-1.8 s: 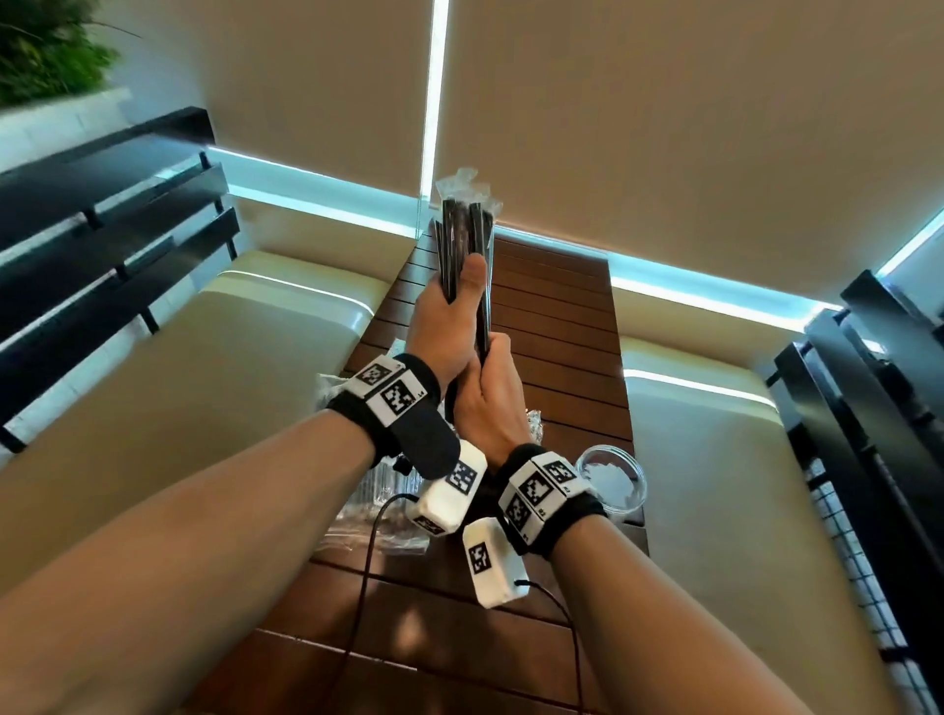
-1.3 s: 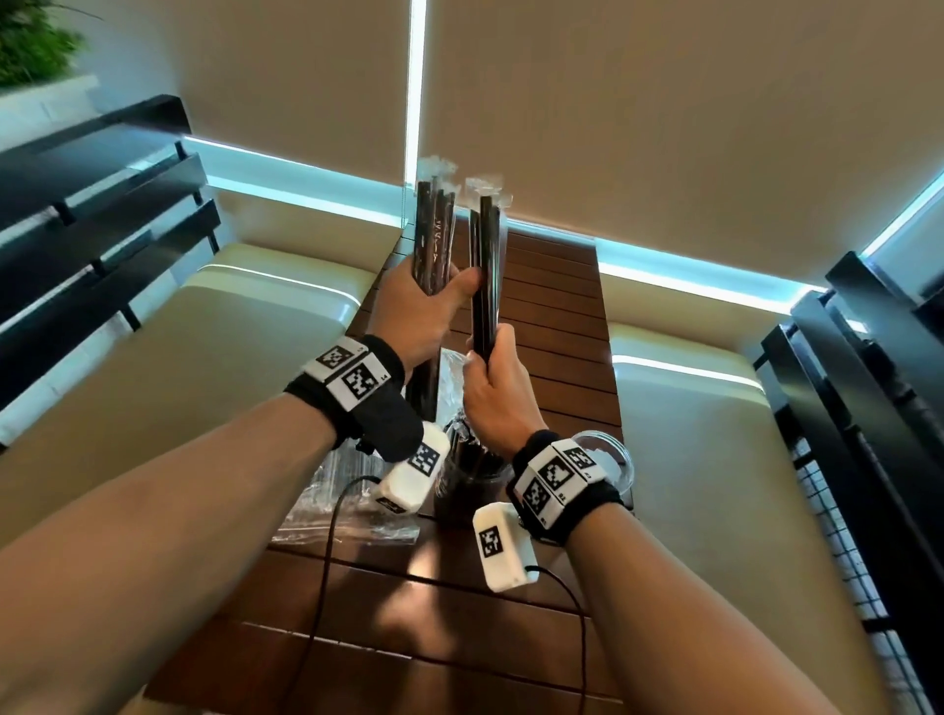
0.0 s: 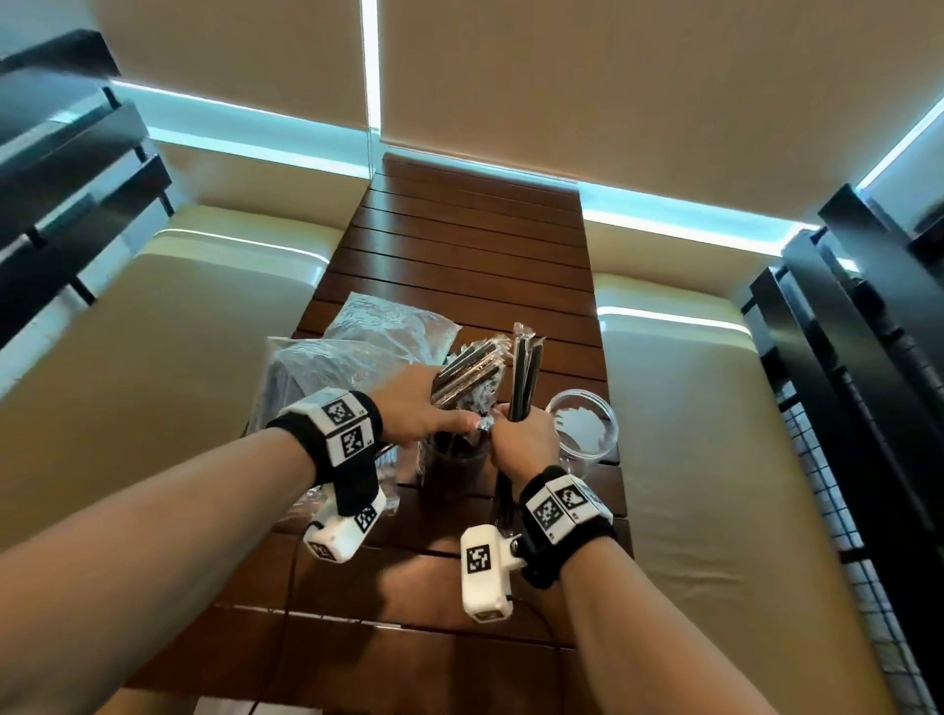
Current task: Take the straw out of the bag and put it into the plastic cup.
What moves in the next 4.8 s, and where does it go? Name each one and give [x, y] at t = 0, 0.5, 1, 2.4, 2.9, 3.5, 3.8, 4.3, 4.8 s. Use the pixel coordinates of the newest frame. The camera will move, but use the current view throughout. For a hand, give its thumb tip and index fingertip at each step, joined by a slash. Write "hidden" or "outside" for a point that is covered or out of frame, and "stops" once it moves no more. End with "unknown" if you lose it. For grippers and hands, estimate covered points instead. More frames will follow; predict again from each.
bunch of wrapped black straws: [450, 386] [458, 381] [451, 378] [440, 386] [436, 382] [416, 347] [433, 318] [428, 305] [424, 292]
small bunch of wrapped black straws: [519, 410] [516, 405] [560, 353] hidden hidden hidden hidden hidden hidden
left hand: [484, 422]/[455, 411] [485, 419]/[460, 403] [470, 413]/[452, 400] [471, 420]/[450, 410] [464, 428]/[454, 413] [459, 381]/[425, 370] [468, 350]/[450, 347] [440, 305]/[444, 316] [432, 300]/[427, 312]
right hand: [494, 408]/[489, 411] [489, 390]/[482, 410] [555, 307]/[517, 361] [462, 331]/[446, 337] [484, 360]/[498, 324] [472, 381]/[503, 344] [428, 305]/[433, 295] [428, 282]/[426, 295] [446, 286]/[433, 293]

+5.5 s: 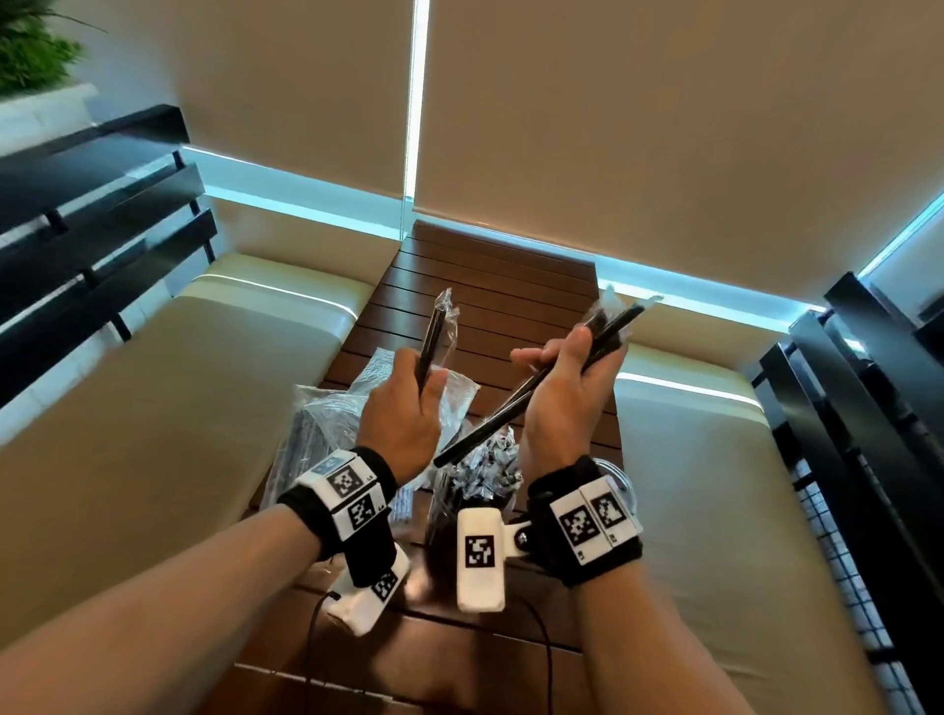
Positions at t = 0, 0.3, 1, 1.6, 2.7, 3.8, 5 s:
bunch of wrapped black straws: [429, 358] [475, 405] [493, 436] [491, 429] [488, 438] stops
small bunch of wrapped black straws: [546, 380] [611, 407] [600, 444] [577, 448] [537, 472] [521, 477] [537, 458]
left hand: [443, 366]/[430, 376] [512, 464]/[479, 413] [513, 466]/[502, 432] [508, 463]/[497, 429] [510, 468]/[499, 438] [508, 453]/[494, 443] [502, 454]/[495, 432]
right hand: [583, 328]/[588, 310] [598, 324]/[597, 352] [627, 381]/[594, 412] [586, 415]/[553, 431] [522, 441]/[524, 433] [499, 501]/[515, 488] [524, 426]/[508, 429]

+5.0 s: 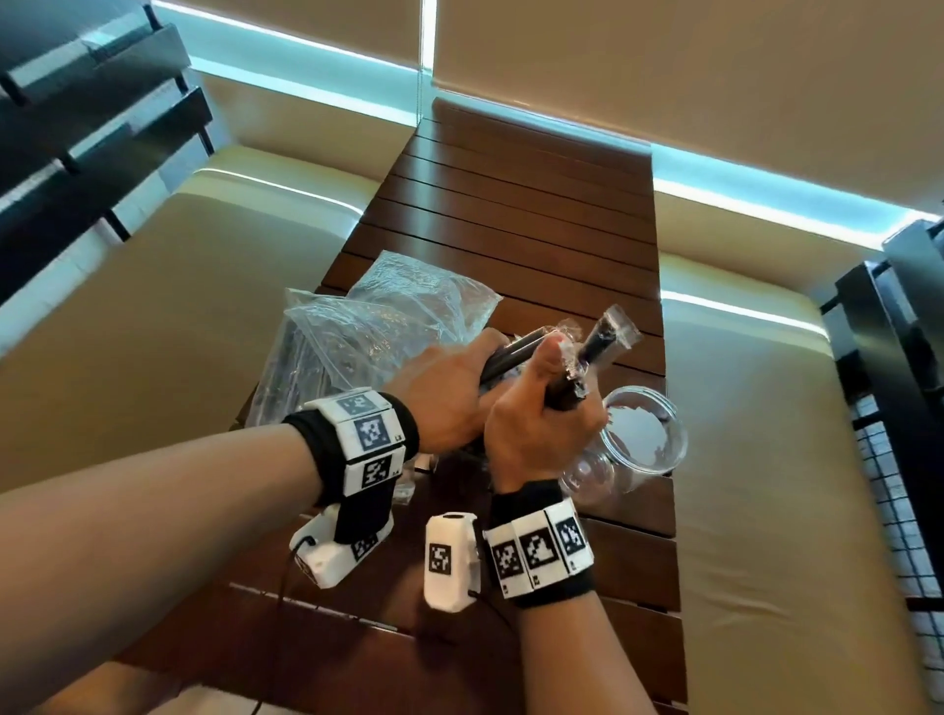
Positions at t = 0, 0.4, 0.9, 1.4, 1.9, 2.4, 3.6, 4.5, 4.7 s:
bunch of wrapped black straws: [501, 360] [501, 363] [500, 361] [495, 368] [501, 356] [489, 353] [465, 274] [363, 267] [353, 272]
left hand: [521, 376]/[513, 349] [522, 372]/[510, 352] [520, 371]/[506, 362] [517, 371]/[508, 354] [521, 364]/[510, 353] [508, 361]/[514, 354] [465, 289]/[476, 293] [385, 257]/[388, 255] [374, 256]/[379, 255]
right hand: [552, 339]/[530, 343] [542, 340]/[526, 339] [532, 303]/[593, 270] [532, 335]/[519, 372] [537, 365]/[535, 339] [489, 364]/[539, 318] [458, 283]/[499, 233] [440, 407]/[530, 370] [447, 400]/[527, 371]

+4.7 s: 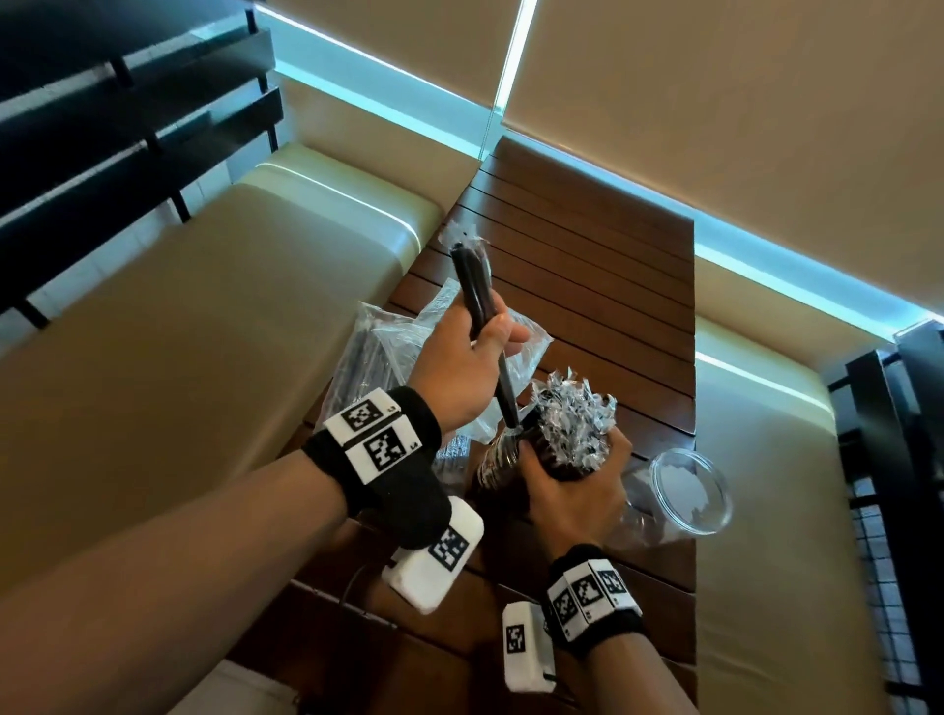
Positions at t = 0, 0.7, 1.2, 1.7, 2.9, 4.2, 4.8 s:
bunch of wrapped black straws: [484, 321] [476, 338] [489, 334] [511, 344] hidden hidden hidden
plastic cup packed with straws: [546, 439] [547, 442] [553, 435] [557, 441] [558, 455] [572, 434] [573, 430]
left hand: [504, 310]/[512, 311] [490, 321]/[497, 319] [502, 325]/[508, 317] [529, 343]/[525, 332] [646, 384]/[621, 377] [637, 431]/[603, 352] [638, 414]/[580, 393]
right hand: [526, 439]/[600, 424] [522, 450]/[602, 421] [524, 447]/[594, 425] [522, 456]/[601, 416] [512, 452]/[596, 419] [520, 452]/[594, 412] [518, 451]/[576, 421]

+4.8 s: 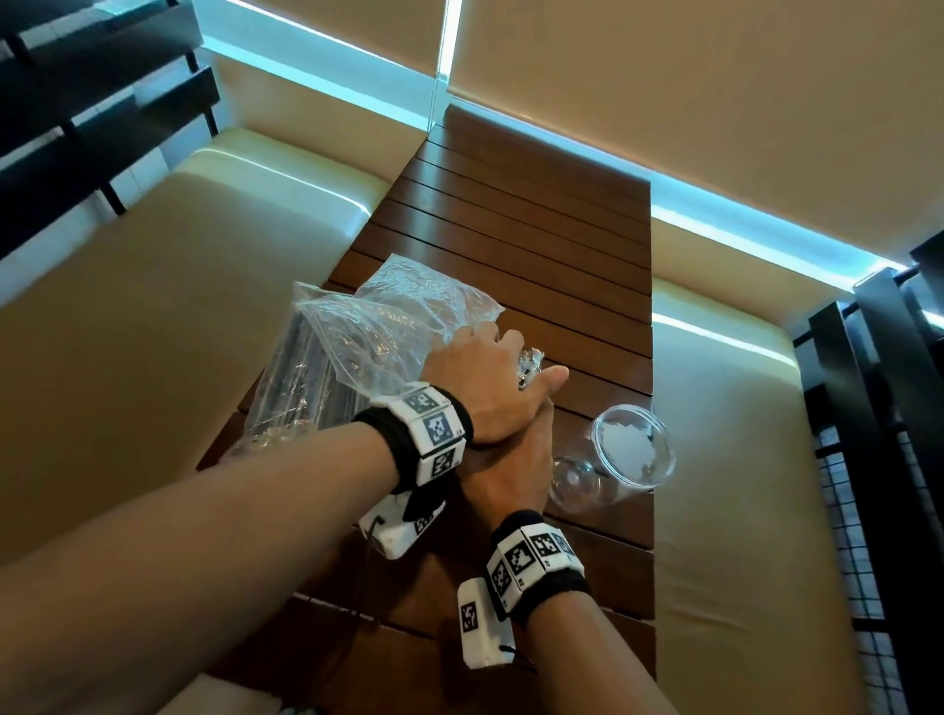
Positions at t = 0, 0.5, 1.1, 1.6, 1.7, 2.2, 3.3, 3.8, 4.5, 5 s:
plastic cup packed with straws: [516, 395] [506, 395] [536, 344] stops
clear plastic bag of straws: [307, 376] [307, 376] [336, 406] [326, 380] [312, 361] [128, 94] [358, 322] [392, 332] [401, 329] [362, 346]
empty clear plastic bag: [398, 314] [398, 314] [398, 314] [400, 315] [412, 317] [375, 316] [430, 297] stops
left hand: [565, 369]/[513, 354] [557, 355]/[523, 325] [283, 373]/[247, 346] [319, 386]/[303, 395] [315, 356]/[301, 368] [214, 167]/[221, 173] [431, 294]/[421, 309] [428, 306]/[427, 326] [399, 286]/[390, 281] [348, 297]/[384, 274]
right hand: [447, 418]/[511, 384] [444, 406]/[521, 374] [389, 354]/[424, 304] [389, 409]/[364, 363] [399, 404]/[374, 368] [376, 360]/[393, 363] [439, 290]/[435, 307] [448, 313]/[435, 328] [421, 317]/[444, 337] [501, 375]/[509, 371]

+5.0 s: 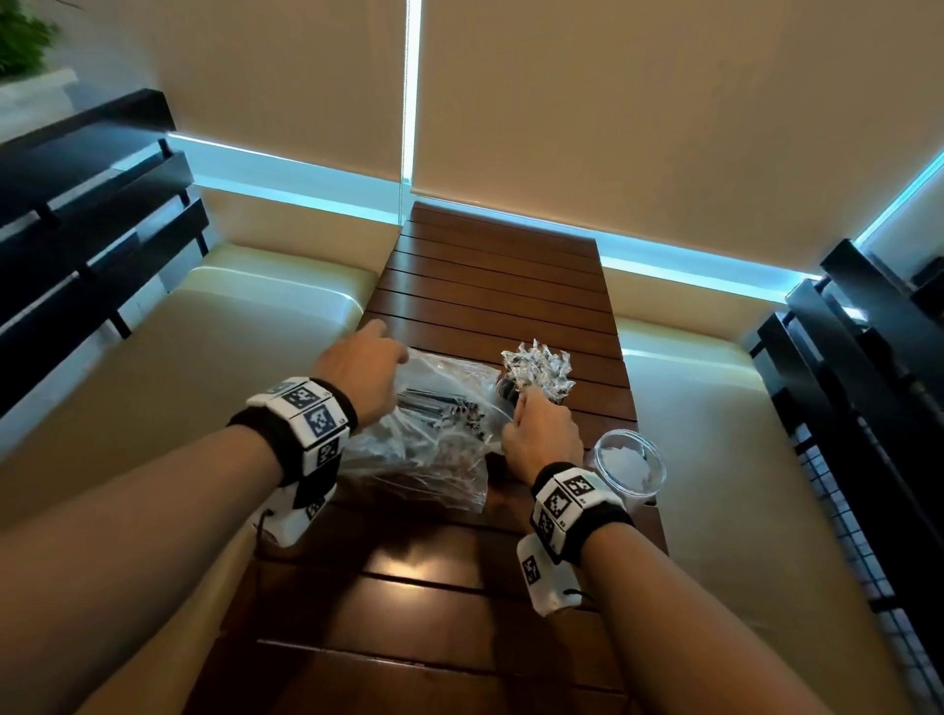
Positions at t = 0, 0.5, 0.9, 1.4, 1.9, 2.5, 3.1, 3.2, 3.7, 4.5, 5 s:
clear plastic cup: [622, 469] [622, 469] [622, 469] [622, 469] [622, 469] [622, 469] [622, 469] [622, 469] [581, 480] [552, 532] [553, 533]
clear plastic bag of straws: [420, 413] [423, 439] [405, 439] [427, 432] [480, 442] [423, 432] stops
thick bunch of wrapped black straws: hidden hidden hidden hidden [582, 425] [563, 346] [594, 387] [587, 376] [584, 359] [574, 441] [568, 481]
left hand: [385, 379]/[408, 357] [443, 413]/[456, 388] [445, 431]/[467, 401] [438, 413]/[461, 384] [457, 415]/[459, 403] [602, 313]/[581, 337] [600, 398]/[592, 402] [607, 381]/[576, 395] [616, 323]/[597, 353] [554, 473]/[551, 478] [558, 496]/[537, 452]
right hand: [513, 421]/[519, 417] [436, 438]/[441, 443] unknown

